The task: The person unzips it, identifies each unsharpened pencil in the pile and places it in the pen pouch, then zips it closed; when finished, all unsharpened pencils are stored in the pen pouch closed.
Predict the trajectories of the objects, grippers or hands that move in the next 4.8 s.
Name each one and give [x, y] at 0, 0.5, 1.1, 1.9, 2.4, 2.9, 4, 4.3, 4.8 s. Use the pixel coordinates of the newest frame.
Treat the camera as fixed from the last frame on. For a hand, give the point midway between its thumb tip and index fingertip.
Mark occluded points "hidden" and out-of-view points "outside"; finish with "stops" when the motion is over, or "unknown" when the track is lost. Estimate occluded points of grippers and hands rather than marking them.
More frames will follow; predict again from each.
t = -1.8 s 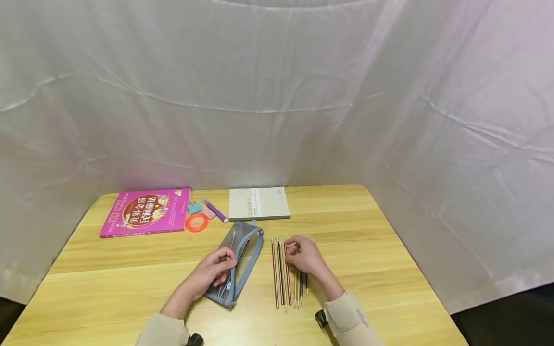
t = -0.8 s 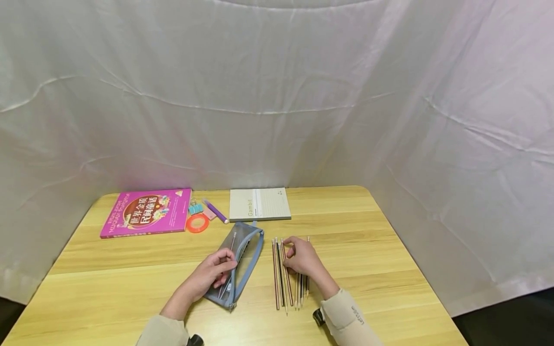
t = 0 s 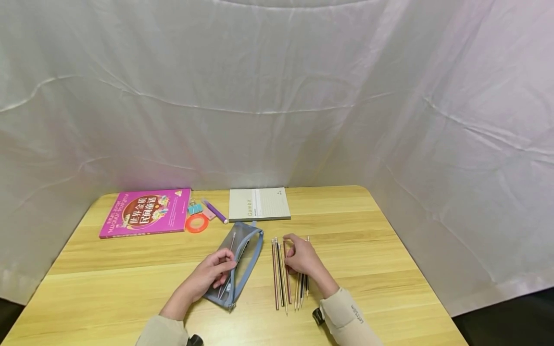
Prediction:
red striped unsharpened pencil: [287, 273] [287, 270] [286, 270] [286, 268] [278, 255] [268, 251] [248, 257] [245, 259] [242, 261]
right hand: [287, 249] [285, 253] [285, 253] [284, 247] [279, 241] [270, 239] [248, 253] [244, 258] [243, 259]

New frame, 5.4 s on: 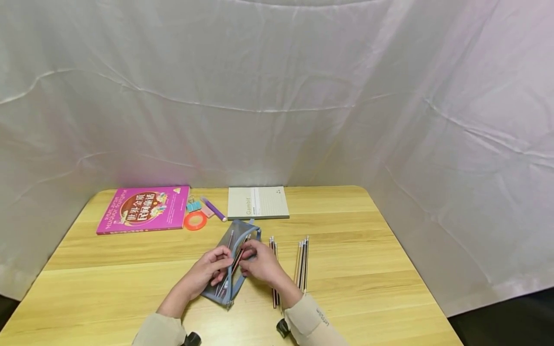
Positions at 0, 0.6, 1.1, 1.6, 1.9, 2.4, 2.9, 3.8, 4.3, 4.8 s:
dark striped unsharpened pencil: [275, 254] [275, 254] [275, 254] [275, 254] [275, 254] [275, 254] [275, 272] [277, 272] [273, 263] [259, 258]
right hand: [241, 256] [253, 248] [274, 247] [277, 253] [279, 258] [277, 254] [272, 254] [273, 256] [273, 251] [262, 246]

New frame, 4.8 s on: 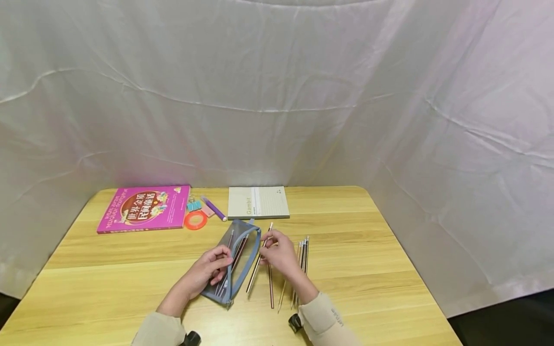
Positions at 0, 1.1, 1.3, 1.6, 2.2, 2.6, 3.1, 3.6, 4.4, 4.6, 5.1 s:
dark striped unsharpened pencil: [260, 258] [247, 257] [247, 257] [245, 257] [245, 257] [244, 259] [243, 262] [242, 263] hidden hidden hidden
left hand: [233, 260] [234, 260] [234, 261] [235, 261] [235, 261] [236, 262] [236, 262] [235, 256] [227, 243] stops
right hand: [262, 246] [245, 256] [245, 256] [243, 256] [242, 256] [243, 258] [242, 259] [252, 251] [267, 254] stops

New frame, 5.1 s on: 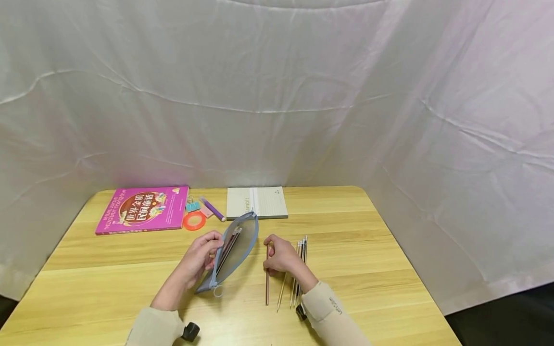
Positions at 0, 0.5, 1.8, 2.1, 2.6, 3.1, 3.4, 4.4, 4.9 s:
blue-gray mesh pen pouch: [229, 253] [230, 254] [234, 259] [237, 260] [239, 262] stops
red striped unsharpened pencil: [267, 273] [269, 272] [254, 251] [250, 253] [249, 256] [241, 253] [241, 253] [241, 253] hidden
left hand: [225, 244] [225, 246] [234, 251] [237, 250] stops
right hand: [267, 255] [267, 253] [262, 238] [253, 244] [251, 248] [253, 250] [254, 250] [272, 240] [267, 242]

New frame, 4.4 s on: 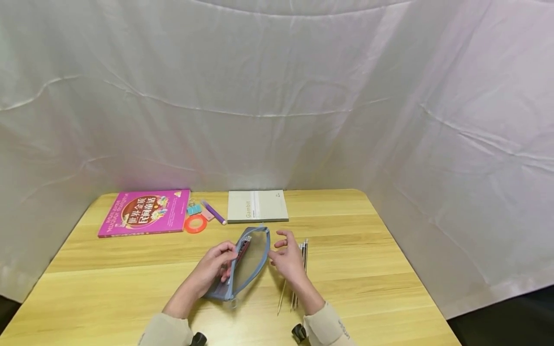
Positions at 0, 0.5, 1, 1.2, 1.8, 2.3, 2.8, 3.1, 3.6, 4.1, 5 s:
blue-gray mesh pen pouch: [241, 264] [243, 264] [243, 267] [243, 270] [243, 268] [247, 257] stops
left hand: [239, 254] [241, 255] [243, 263] [239, 277] [239, 296] [232, 286] [231, 279] [231, 279] [233, 277] [231, 279] [224, 278]
right hand: [273, 243] [267, 244] [267, 245] [267, 245] [266, 245] [271, 244] [265, 248] [244, 273] [237, 286] [244, 272] [254, 271]

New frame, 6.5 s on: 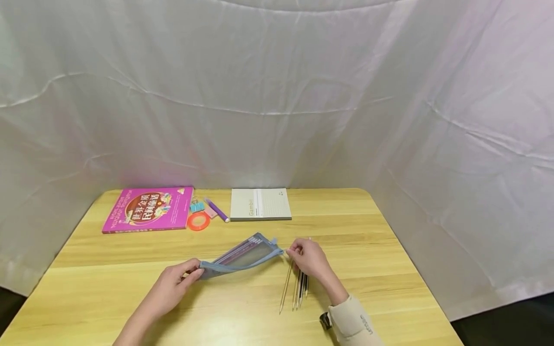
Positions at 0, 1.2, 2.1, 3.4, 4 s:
blue-gray mesh pen pouch: [243, 257] [241, 252] [240, 254] [238, 248] [238, 246]
left hand: [204, 274] [201, 260] [205, 260] stops
right hand: [290, 253] [287, 250] [282, 260] [277, 260] [277, 258]

